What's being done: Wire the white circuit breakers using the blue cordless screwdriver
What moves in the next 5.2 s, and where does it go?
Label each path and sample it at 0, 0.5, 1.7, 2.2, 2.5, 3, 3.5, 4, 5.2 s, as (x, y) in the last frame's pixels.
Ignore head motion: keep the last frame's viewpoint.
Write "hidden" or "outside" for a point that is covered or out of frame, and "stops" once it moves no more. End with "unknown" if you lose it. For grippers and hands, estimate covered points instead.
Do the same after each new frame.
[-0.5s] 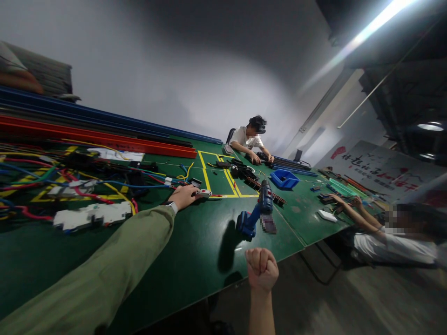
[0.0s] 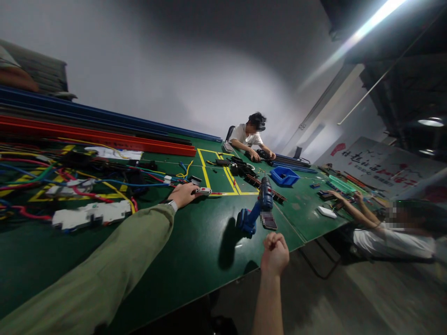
blue cordless screwdriver: (256, 209) hidden (227, 225) stops

